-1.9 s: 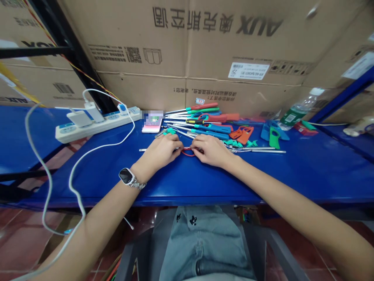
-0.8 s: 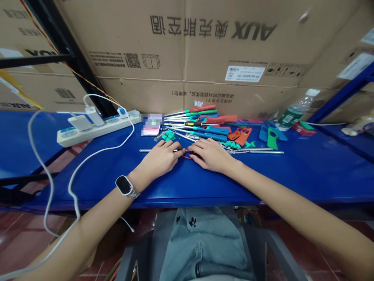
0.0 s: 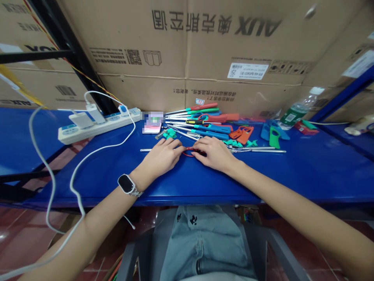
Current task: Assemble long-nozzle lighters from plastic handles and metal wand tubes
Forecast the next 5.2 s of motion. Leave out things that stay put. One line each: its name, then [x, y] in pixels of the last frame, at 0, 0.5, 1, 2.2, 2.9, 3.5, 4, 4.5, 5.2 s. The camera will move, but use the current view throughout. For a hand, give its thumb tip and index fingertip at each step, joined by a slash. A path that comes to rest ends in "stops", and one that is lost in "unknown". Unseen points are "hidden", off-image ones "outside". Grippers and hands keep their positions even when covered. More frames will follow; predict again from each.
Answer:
left hand: [180, 152]/[185, 151] [180, 153]/[182, 153] [180, 153]/[181, 154] [177, 153]/[183, 144] [177, 151]/[181, 146] [175, 151]/[180, 145] [178, 149]/[186, 147] [178, 150]/[183, 151] [172, 151]/[180, 146]
right hand: [193, 152]/[192, 151] [193, 152]/[194, 154] [196, 149]/[196, 152] [196, 148]/[196, 151] [199, 148]/[197, 151] [196, 147]/[196, 150] [190, 153]/[187, 147] [188, 155]/[184, 148] [187, 148]/[184, 145]

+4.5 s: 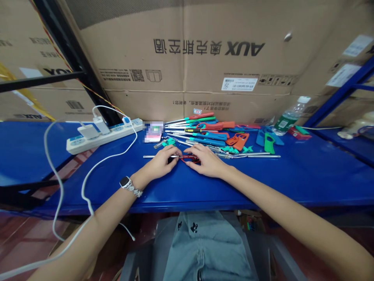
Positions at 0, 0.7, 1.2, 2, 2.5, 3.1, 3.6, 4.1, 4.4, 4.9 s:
small green plastic trigger: hidden hidden [170, 146] [176, 135] [196, 148] [194, 148] [192, 149] [193, 149] [193, 150] [191, 153]
left hand: [177, 157]/[182, 158] [172, 158]/[179, 153] [161, 148]/[167, 147] [161, 145]/[165, 145] [185, 151]/[185, 150] [191, 155]/[191, 151] [148, 136]/[156, 123] [148, 137]/[154, 127] [148, 138]/[154, 128] [189, 159]/[187, 150]
right hand: [187, 162]/[183, 155] [186, 155]/[183, 153] [174, 146]/[171, 145] [175, 141]/[174, 141] [195, 147]/[194, 145] [187, 149]/[192, 146] [190, 148]/[192, 145] [189, 149]/[190, 145] [190, 148]/[191, 144] [188, 150]/[195, 147]

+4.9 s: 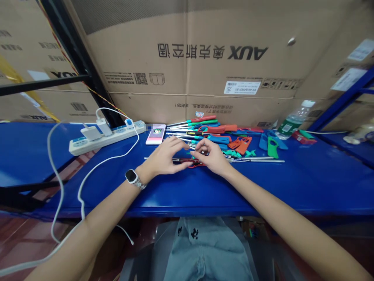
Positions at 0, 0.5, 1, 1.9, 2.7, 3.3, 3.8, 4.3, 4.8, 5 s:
small green plastic trigger: [193, 157] [190, 157] [190, 160] [190, 163] stops
left hand: [191, 162]/[189, 153] [190, 161]/[191, 156] [190, 164]/[192, 161] [190, 166]/[191, 164] [191, 167]/[190, 166] [192, 168]/[193, 167] [185, 163]/[188, 165] stops
right hand: [190, 153]/[198, 150] [197, 155]/[197, 153] [203, 163]/[196, 161] [200, 164]/[193, 162] [198, 161]/[193, 159] stops

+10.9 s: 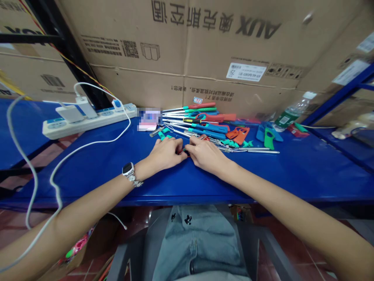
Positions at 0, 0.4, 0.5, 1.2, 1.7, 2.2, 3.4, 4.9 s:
red lighter handle shell with metal wand: [185, 151] [185, 151] [185, 151] [188, 151] [189, 153] [188, 150] [191, 151] [193, 152]
left hand: [184, 154]/[178, 154] [183, 154]/[179, 153] [183, 154]/[179, 153] [183, 153]/[180, 153] [182, 155]/[180, 153] [188, 155]/[189, 151] [187, 148]/[186, 150] [182, 153]/[182, 149]
right hand: [192, 151]/[189, 155] [191, 150]/[184, 153] [191, 150]/[186, 154] [192, 148]/[189, 153] [189, 156]/[191, 152] [188, 155]/[193, 153] [193, 157]/[194, 150] [196, 154]/[199, 155]

